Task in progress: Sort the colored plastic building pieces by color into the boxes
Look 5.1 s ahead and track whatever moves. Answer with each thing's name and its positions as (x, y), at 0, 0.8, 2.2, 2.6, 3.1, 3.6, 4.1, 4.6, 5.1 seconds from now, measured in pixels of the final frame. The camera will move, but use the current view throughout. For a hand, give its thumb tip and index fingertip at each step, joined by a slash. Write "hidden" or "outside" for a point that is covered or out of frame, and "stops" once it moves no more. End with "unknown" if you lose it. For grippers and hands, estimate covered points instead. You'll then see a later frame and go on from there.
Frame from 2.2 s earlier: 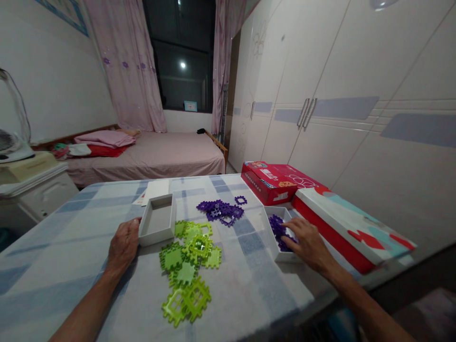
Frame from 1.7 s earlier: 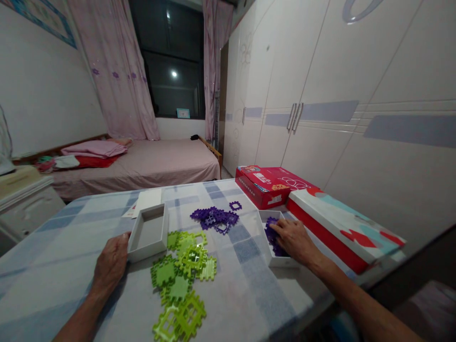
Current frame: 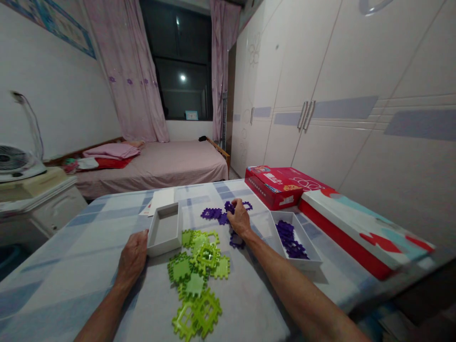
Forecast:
handful of purple building pieces: (232, 209) (291, 235) hidden hidden hidden hidden hidden hidden hidden
handful of purple building pieces: (236, 237) (236, 237) (268, 223) (291, 233) (290, 238) stops
right hand: (231, 212)/(232, 204) (287, 222)/(286, 218) (265, 224)/(272, 214) (293, 232)/(291, 220) (296, 243)/(285, 236) (299, 251)/(286, 242) (301, 229)/(293, 230) (295, 235)/(291, 232) (289, 241)/(285, 231)

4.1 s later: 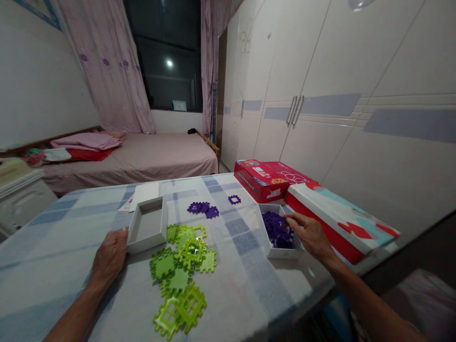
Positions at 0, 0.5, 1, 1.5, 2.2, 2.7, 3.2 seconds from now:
small bunch of purple building pieces: (199, 207) (199, 207) (199, 207) (199, 207) (197, 209) (191, 207) (273, 212)
right hand: (286, 220)/(279, 221) (280, 226)/(276, 224) (274, 231)/(271, 223) (230, 203)/(231, 196) (196, 209)/(202, 199) (197, 208)/(195, 205) (276, 209)/(276, 200)

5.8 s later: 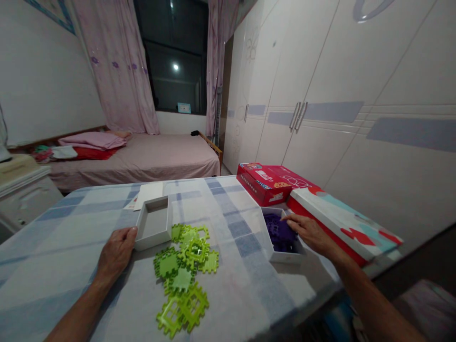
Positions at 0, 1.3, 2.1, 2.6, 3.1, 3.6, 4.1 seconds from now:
white box lid: (154, 222) (311, 226) (287, 223) (284, 222) (282, 226) (287, 222) (282, 225)
left hand: (135, 229)/(137, 234) (286, 239)/(291, 244) (273, 240)/(271, 233) unknown
right hand: (288, 220)/(280, 221) (325, 245)/(296, 234) (280, 233)/(289, 218) (280, 232)/(287, 217) (277, 232)/(285, 219) (289, 226)/(294, 213) (282, 234)/(288, 220)

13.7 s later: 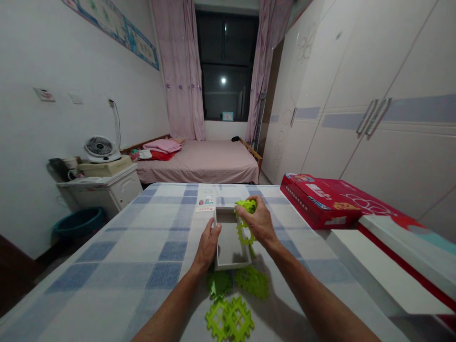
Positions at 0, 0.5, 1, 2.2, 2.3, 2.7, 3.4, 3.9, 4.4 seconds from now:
small white box: hidden (222, 232) (212, 227) (195, 218) (196, 219) (199, 220) (211, 228) (198, 220) (199, 220)
handful of green building pieces: (246, 223) (223, 233) (212, 228) (196, 222) (197, 222) (200, 224) hidden hidden hidden
few green building pieces: (253, 281) (253, 281) (252, 271) (193, 219) (194, 219) (196, 222) hidden hidden hidden
small bunch of green building pieces: hidden (218, 279) (218, 279) (215, 248) (214, 250) (230, 243) (209, 229) (199, 223) (200, 223)
stack of green square pieces: hidden hidden hidden hidden hidden hidden (237, 247) (236, 247) (220, 265)
right hand: (237, 207)/(246, 202) (249, 241)/(247, 231) (250, 267)/(242, 250) (211, 261)/(216, 226) (207, 265)/(211, 233) (231, 248)/(225, 236) (225, 223)/(223, 205) (233, 243)/(234, 244) (223, 258)/(222, 251)

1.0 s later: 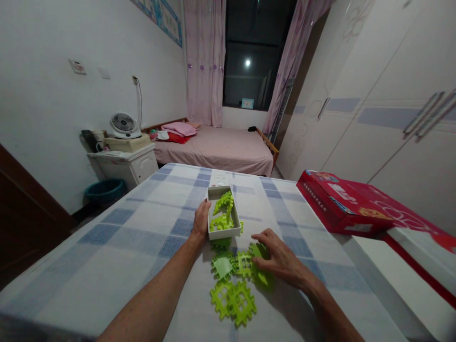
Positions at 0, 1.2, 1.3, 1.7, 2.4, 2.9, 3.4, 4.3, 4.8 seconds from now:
small white box: (223, 212) (207, 201) (208, 201) (211, 203) (222, 213) (210, 203) (211, 203) (224, 216) (225, 216)
handful of green building pieces: (222, 213) (207, 205) (208, 205) (211, 207) hidden hidden hidden hidden hidden
few green building pieces: (259, 260) (206, 201) (206, 202) (208, 204) hidden hidden hidden hidden hidden
small bunch of green building pieces: (221, 244) (223, 232) (222, 234) (238, 230) (219, 213) (209, 206) (210, 206) hidden hidden
stack of green square pieces: hidden hidden hidden hidden (246, 235) (246, 235) (228, 248) (222, 216) (220, 217)
left hand: (211, 201)/(215, 204) (191, 198)/(199, 200) unknown
right hand: (258, 256)/(251, 239) (218, 243)/(226, 212) (215, 246)/(221, 217) (239, 235)/(234, 223) (237, 210)/(237, 192) (242, 231)/(243, 231) (231, 242)/(231, 236) (222, 226)/(216, 215) (223, 212)/(223, 210)

